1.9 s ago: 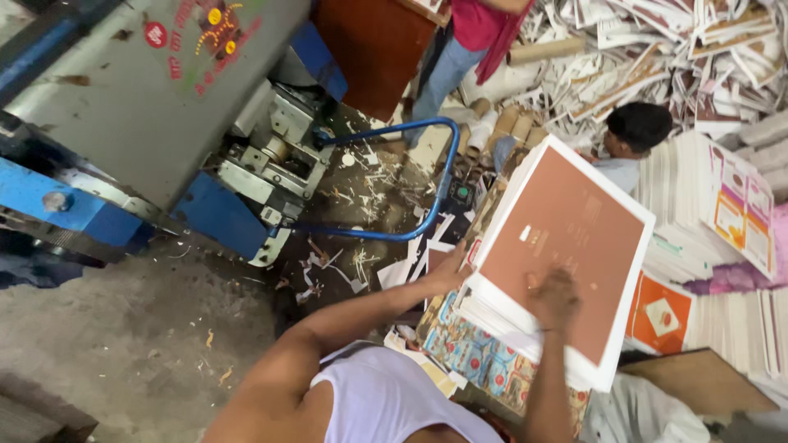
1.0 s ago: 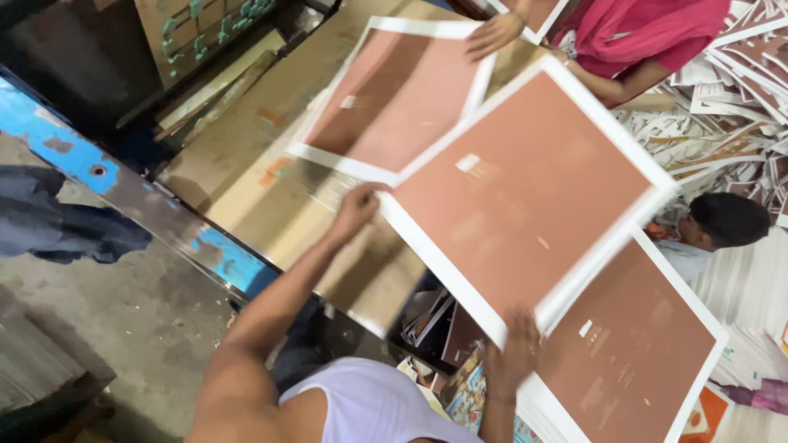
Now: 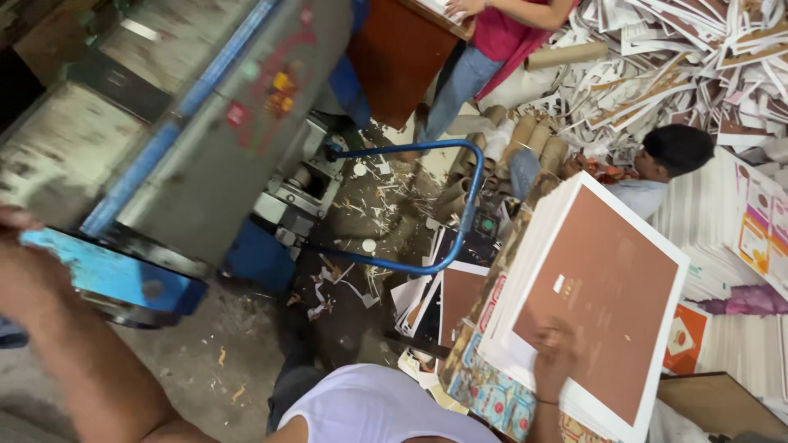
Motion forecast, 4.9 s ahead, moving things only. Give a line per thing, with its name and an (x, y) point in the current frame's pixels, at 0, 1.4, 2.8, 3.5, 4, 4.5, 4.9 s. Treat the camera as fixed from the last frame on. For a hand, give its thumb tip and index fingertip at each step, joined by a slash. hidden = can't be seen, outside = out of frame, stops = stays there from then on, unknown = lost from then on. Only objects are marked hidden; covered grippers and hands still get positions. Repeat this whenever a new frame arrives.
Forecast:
brown printed sheet with white border: (597, 302) (516, 174) hidden hidden (364, 26) hidden hidden
brown printed sheet with white border: hidden (620, 295) (620, 295) (628, 291) (404, 149) (260, 90) hidden
left hand: outside/(2, 207) (362, 236)/(376, 219) (494, 362)/(504, 336) (556, 316)/(565, 287) (287, 201)/(289, 191) (127, 144)/(125, 147) outside
right hand: (550, 333)/(550, 322) (510, 324)/(523, 303) (514, 340)/(496, 326) (585, 386)/(616, 374) (436, 266)/(433, 235) (389, 242)/(390, 228) (408, 330)/(412, 329)

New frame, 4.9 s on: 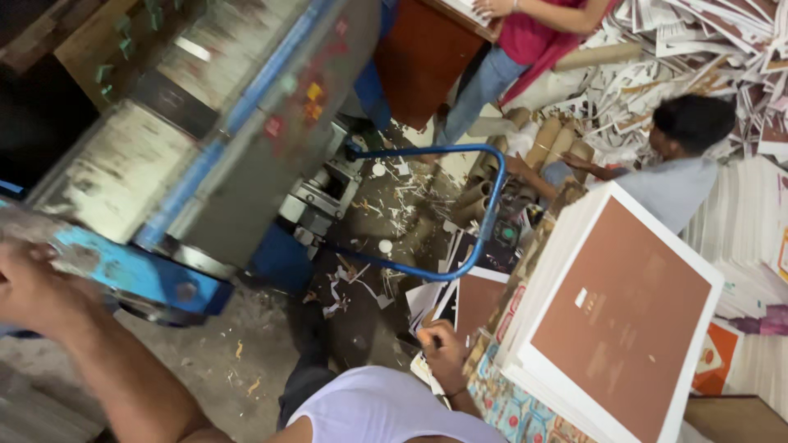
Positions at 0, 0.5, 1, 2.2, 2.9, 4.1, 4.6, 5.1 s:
brown printed sheet with white border: (618, 315) (632, 330) (650, 329) (259, 98) (259, 98) (259, 98) hidden hidden
brown printed sheet with white border: hidden hidden hidden (616, 292) (633, 331) (400, 140) (276, 108) (276, 108)
left hand: (29, 238)/(36, 238) (469, 326)/(488, 316) (560, 347)/(561, 312) (110, 175)/(109, 179) (474, 320)/(490, 308) (285, 195)/(287, 188) (150, 145)/(146, 144) (420, 328)/(436, 323)
right hand: (420, 332)/(424, 332) (657, 412)/(667, 401) (563, 394)/(595, 379) (474, 283)/(470, 260) (687, 436)/outside (433, 256)/(429, 226) (415, 255)/(420, 252) (441, 324)/(428, 306)

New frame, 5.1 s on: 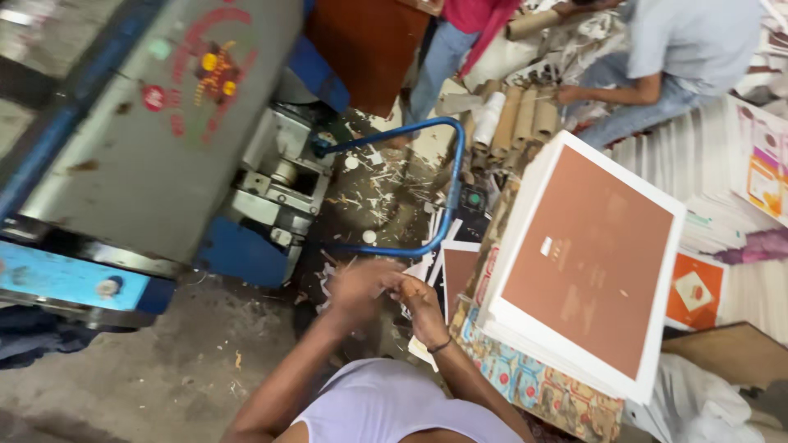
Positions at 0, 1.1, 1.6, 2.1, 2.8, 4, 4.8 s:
brown printed sheet with white border: (591, 258) (555, 216) (307, 115) (169, 78) (169, 78) (169, 78) hidden
brown printed sheet with white border: hidden (617, 263) (617, 263) (617, 263) (603, 276) (320, 115) hidden
left hand: (379, 289)/(394, 283) (428, 256)/(445, 244) (214, 181)/(208, 176) (21, 188)/(22, 183) (454, 281)/(468, 273) (234, 183)/(235, 175) (271, 266)/(293, 259)
right hand: (407, 289)/(395, 275) (547, 340)/(568, 327) (366, 209)/(356, 188) (414, 259)/(419, 257) (651, 367)/(688, 368) (389, 220)/(380, 193) (419, 290)/(406, 282)

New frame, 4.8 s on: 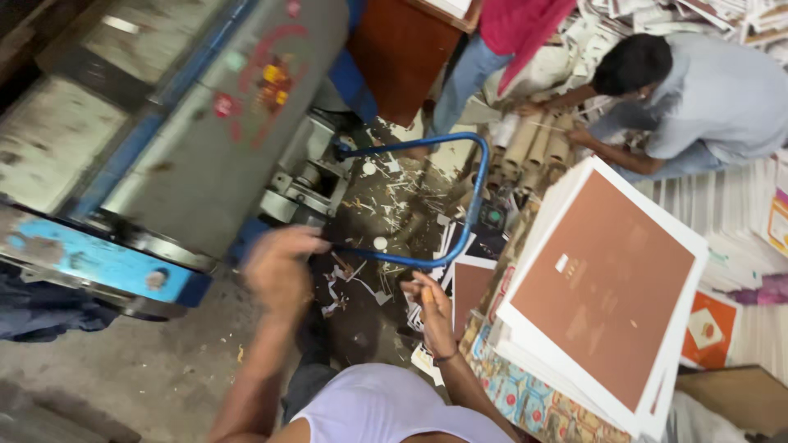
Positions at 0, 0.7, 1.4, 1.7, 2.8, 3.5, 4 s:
brown printed sheet with white border: (603, 285) (622, 289) (471, 139) (327, 108) hidden (243, 122) (243, 122)
brown printed sheet with white border: hidden hidden (614, 257) (614, 257) (607, 274) (608, 266) (376, 121)
left hand: (290, 255)/(310, 250) (531, 303)/(515, 270) (334, 200)/(338, 187) (243, 172)/(245, 165) (466, 292)/(478, 273) (538, 297)/(557, 275) (276, 175)/(277, 169)
right hand: (428, 290)/(416, 281) (560, 360)/(592, 342) (485, 285)/(487, 257) (387, 209)/(377, 183) (651, 362)/(664, 348) (585, 373)/(613, 363) (410, 227)/(405, 197)

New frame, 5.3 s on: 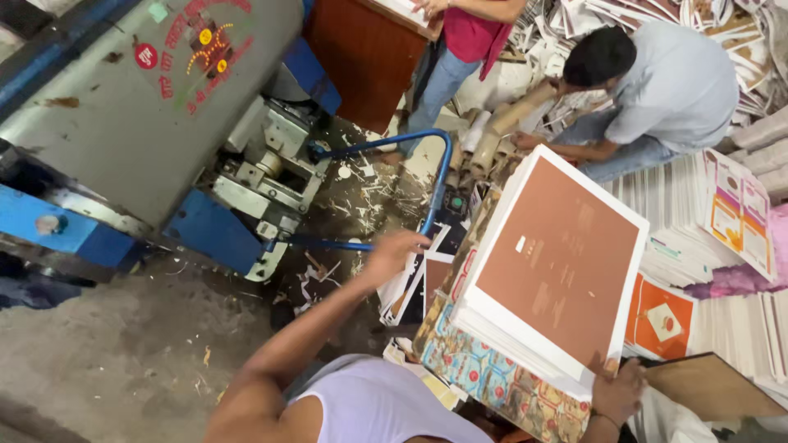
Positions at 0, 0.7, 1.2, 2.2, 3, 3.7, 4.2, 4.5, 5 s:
brown printed sheet with white border: (560, 261) (553, 233) (341, 125) hidden hidden outside hidden hidden hidden
brown printed sheet with white border: hidden (573, 261) (573, 261) (573, 261) (588, 250) (304, 108) (184, 65) stops
brown printed sheet with white border: hidden hidden hidden hidden hidden (541, 230) (541, 230) (541, 230) (604, 273)
left hand: (411, 252)/(428, 241) (467, 256)/(483, 229) (227, 168)/(231, 161) (196, 182)/(210, 167) (521, 274)/(531, 237) (214, 167)/(214, 163) (51, 122)/(53, 114) outside (469, 310)/(474, 281)
right hand: (606, 351)/(645, 351) (523, 335)/(551, 321) (364, 210)/(358, 183) (397, 332)/(391, 313) (539, 336)/(565, 322) (350, 202)/(340, 175) (417, 227)/(423, 227) (431, 313)/(430, 299) (625, 376)/(659, 370)

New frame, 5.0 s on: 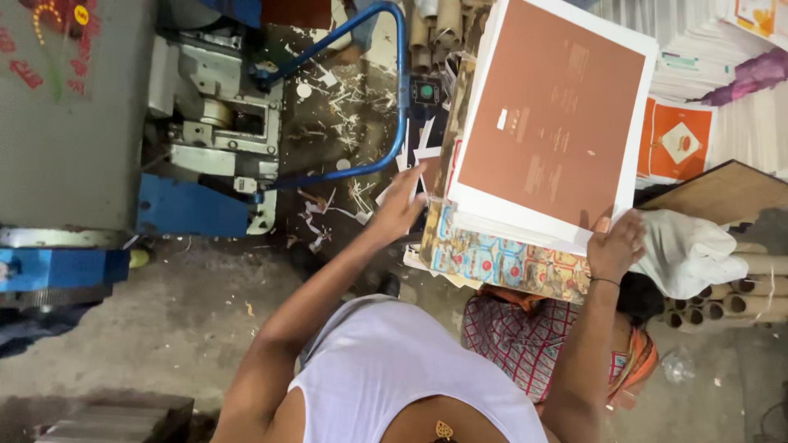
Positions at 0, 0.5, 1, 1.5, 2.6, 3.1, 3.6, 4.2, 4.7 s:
brown printed sheet with white border: (557, 117) (540, 111) (505, 86) (570, 115) (550, 145) (404, 20) (197, 13) hidden hidden
brown printed sheet with white border: hidden hidden (585, 142) (585, 142) (585, 142) (585, 142) (585, 142) (585, 142) (545, 135)
left hand: (422, 195)/(420, 164) (469, 159)/(470, 119) (429, 171)/(430, 149) (472, 184)/(468, 166) (466, 174)/(463, 141) (300, 141)/(315, 109) (158, 126)/(155, 120) outside (393, 190)/(401, 173)
right hand: (598, 221)/(633, 206) (522, 217)/(543, 197) (531, 221)/(538, 197) (579, 215)/(610, 193) (515, 230)/(541, 203) (482, 201)/(497, 180) (307, 119)/(282, 91) (381, 198)/(384, 200) (561, 223)/(568, 202)

